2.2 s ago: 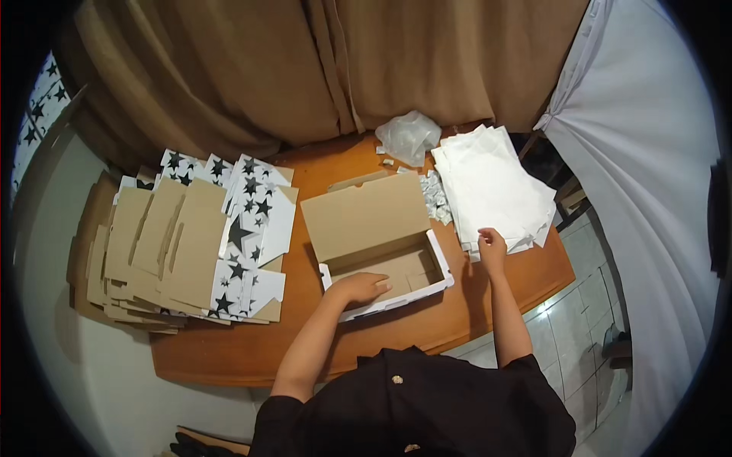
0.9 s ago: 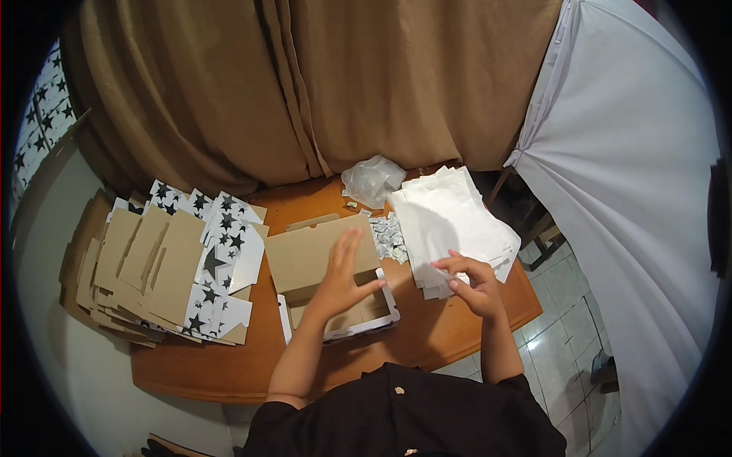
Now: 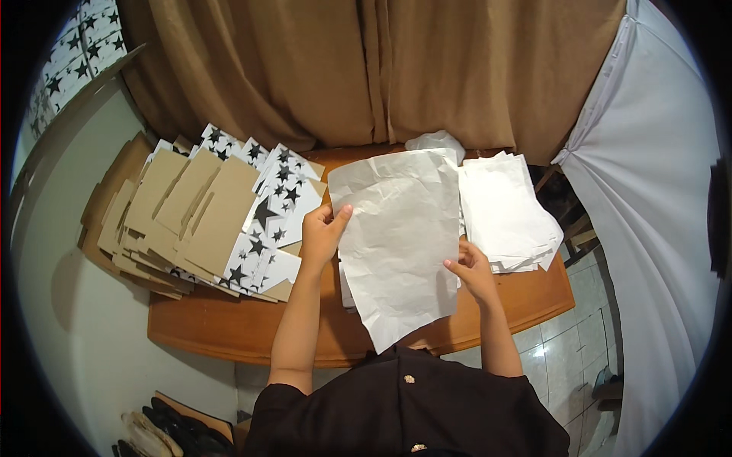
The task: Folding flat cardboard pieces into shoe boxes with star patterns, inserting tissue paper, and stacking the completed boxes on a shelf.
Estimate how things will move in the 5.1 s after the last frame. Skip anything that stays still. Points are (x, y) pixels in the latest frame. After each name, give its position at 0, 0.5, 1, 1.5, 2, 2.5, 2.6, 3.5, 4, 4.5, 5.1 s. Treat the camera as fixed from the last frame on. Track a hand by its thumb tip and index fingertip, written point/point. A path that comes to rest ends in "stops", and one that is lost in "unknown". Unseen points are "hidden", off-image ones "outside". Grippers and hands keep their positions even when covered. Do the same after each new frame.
star-patterned shoe box: (347, 286) (347, 286) (347, 286) (347, 286) (393, 238) (391, 245) stops
white tissue paper sheet: (397, 242) (396, 256) (398, 260) (400, 275) (399, 263) (402, 270) (397, 268) (397, 273) (390, 272) (394, 268) (390, 273)
left hand: (350, 208)/(351, 215) (359, 224)/(345, 211) (406, 282)/(420, 271) (401, 296)/(414, 287) (388, 302)/(386, 294) (379, 266)/(374, 264) (378, 264)/(374, 264) (379, 280)/(388, 260) (372, 249)/(385, 228) (385, 295)/(390, 289) (370, 290)/(375, 279)
right hand: (445, 265)/(451, 242) (436, 275)/(445, 258) (446, 271)/(453, 256) (457, 240)/(458, 232) (458, 232)/(458, 230) (438, 245)/(434, 243) (415, 274)/(413, 271) (419, 279)/(417, 275) (412, 266)/(409, 263) (418, 260)/(416, 256) (416, 283)/(415, 283)

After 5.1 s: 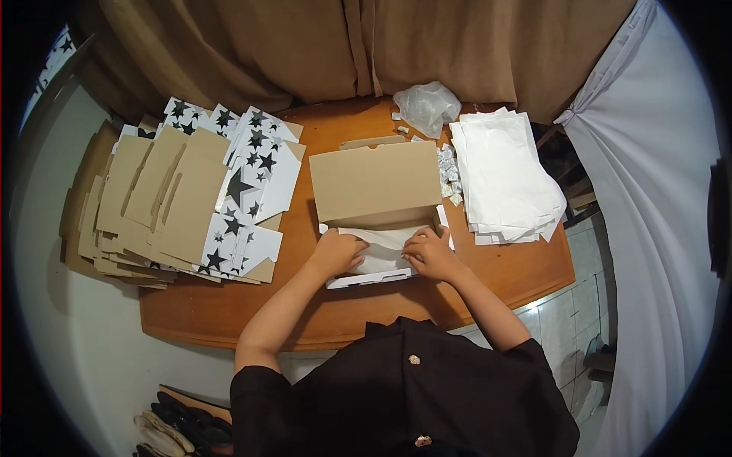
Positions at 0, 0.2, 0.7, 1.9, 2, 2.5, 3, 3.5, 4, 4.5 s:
star-patterned shoe box: (381, 216) (381, 216) (381, 216) (385, 240) (386, 241) (386, 238) stops
left hand: (359, 265)/(364, 252) (351, 255)/(356, 242) (357, 269)/(353, 266) (356, 284)/(353, 275) (368, 284)/(365, 273) (386, 288)/(380, 282) (377, 285)/(373, 276) (368, 275)/(367, 263) stops
right hand: (409, 257)/(408, 256) (409, 262)/(409, 261) (394, 259)/(387, 255) (429, 234)/(470, 206) (432, 238)/(474, 212) (416, 262)/(434, 233) (412, 268)/(429, 242) (420, 267)/(428, 249) (398, 280)/(397, 275) (398, 266)/(400, 251)

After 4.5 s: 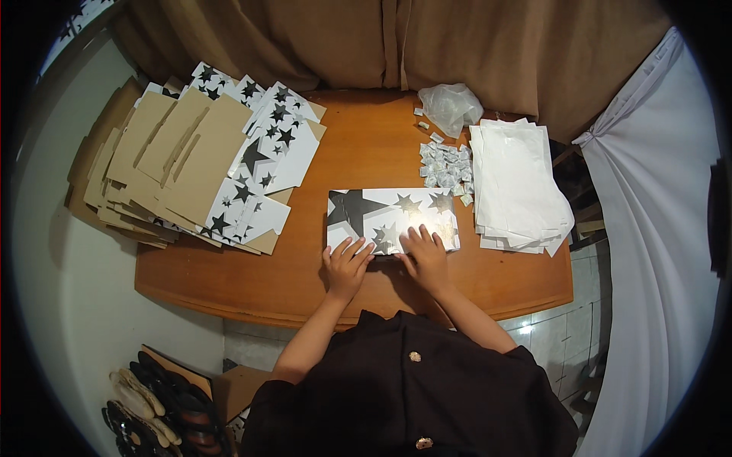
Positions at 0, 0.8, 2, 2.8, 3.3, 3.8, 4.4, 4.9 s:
star-patterned shoe box: (392, 222) (355, 219) (155, 140) hidden hidden hidden hidden hidden
left hand: (368, 258)/(370, 247) (299, 221)/(284, 211) (144, 258)/(54, 265) unknown
right hand: (400, 255)/(405, 240) (393, 280)/(407, 240) (316, 207)/(419, 103) unknown

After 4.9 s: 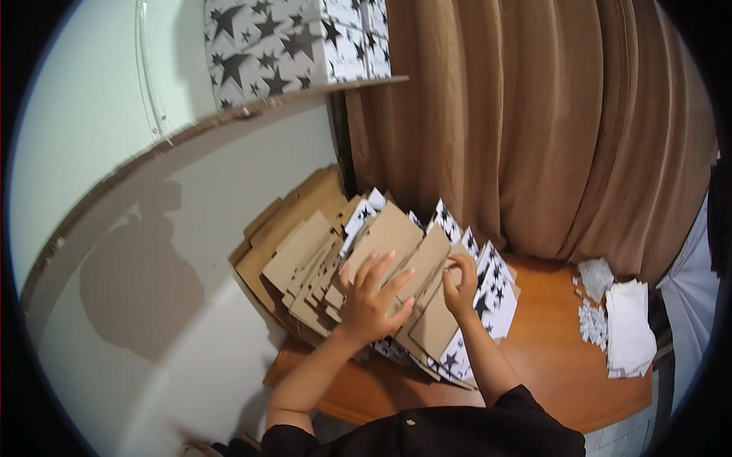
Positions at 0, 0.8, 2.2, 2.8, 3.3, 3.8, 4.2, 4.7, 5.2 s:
star-patterned shoe box: (463, 311) (459, 311) (577, 341) (570, 372) (551, 385) (542, 397) (529, 394) (580, 380) (568, 383)
left hand: (408, 300)/(411, 273) (457, 380)/(468, 369) (522, 337)/(519, 328) (526, 350)/(529, 335) (520, 354)/(518, 346) (499, 364)/(496, 360) (488, 366)/(483, 364) (542, 370)/(542, 357) (557, 390)/(561, 371)
right hand: (447, 273)/(450, 260) (526, 374)/(528, 367) (631, 342)/(615, 337) (619, 364)/(610, 355) (596, 369)/(585, 369) (593, 371)/(578, 372) (576, 375)/(568, 381) (605, 381)/(614, 365) (605, 381)/(601, 372)

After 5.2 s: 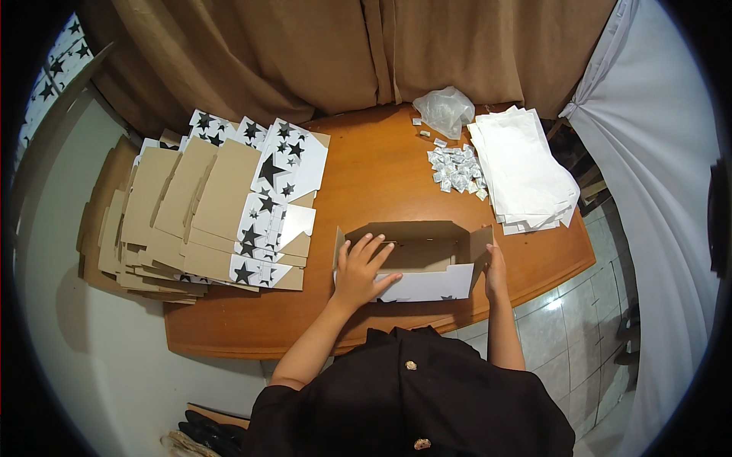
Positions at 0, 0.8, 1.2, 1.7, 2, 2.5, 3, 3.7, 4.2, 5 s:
star-patterned shoe box: (412, 263) (407, 256) (405, 255) (398, 258) (399, 258) (401, 254) (401, 255) (399, 260) (398, 259) (404, 196)
left hand: (398, 274)/(391, 249) (371, 251)/(361, 221) (375, 247)/(366, 224) (383, 263)/(376, 266) (375, 266)/(374, 255) (346, 275)/(343, 253) (362, 278)/(359, 259) (367, 255)/(335, 226) (368, 254)/(338, 228) (311, 195)/(319, 185)
right hand: (488, 247)/(483, 232) (499, 247)/(491, 233) (456, 258)/(453, 245) (444, 260)/(463, 234) (445, 260)/(455, 237) (450, 242)/(448, 229) (450, 244)/(449, 232) (438, 251)/(458, 226) (438, 251)/(456, 229) (510, 201)/(493, 206)

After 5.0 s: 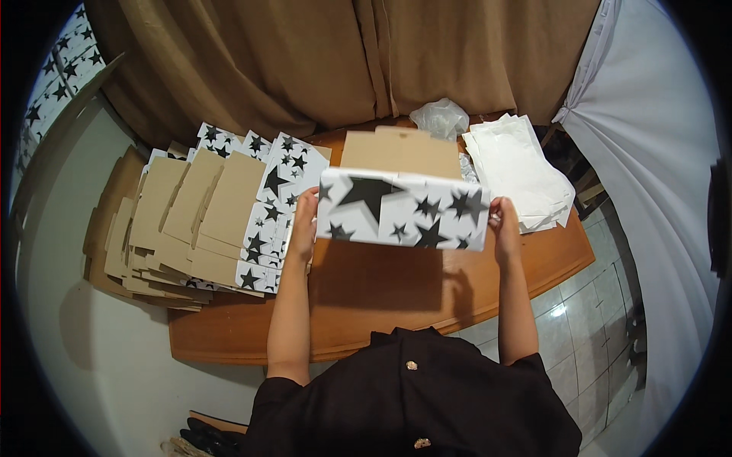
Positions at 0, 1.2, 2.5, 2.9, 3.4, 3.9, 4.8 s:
star-patterned shoe box: (401, 200) (410, 240) (407, 252) (409, 251) (416, 235) (426, 214) (426, 214)
left hand: (315, 200)/(322, 192) (368, 297)/(369, 274) (411, 295)/(396, 274) (411, 291)/(397, 270) unknown
right hand: (503, 201)/(488, 207) (468, 288)/(475, 268) (414, 288)/(437, 265) (428, 286)/(437, 264) (497, 220)/(494, 208) (514, 226)/(515, 214) (525, 213)/(526, 200)

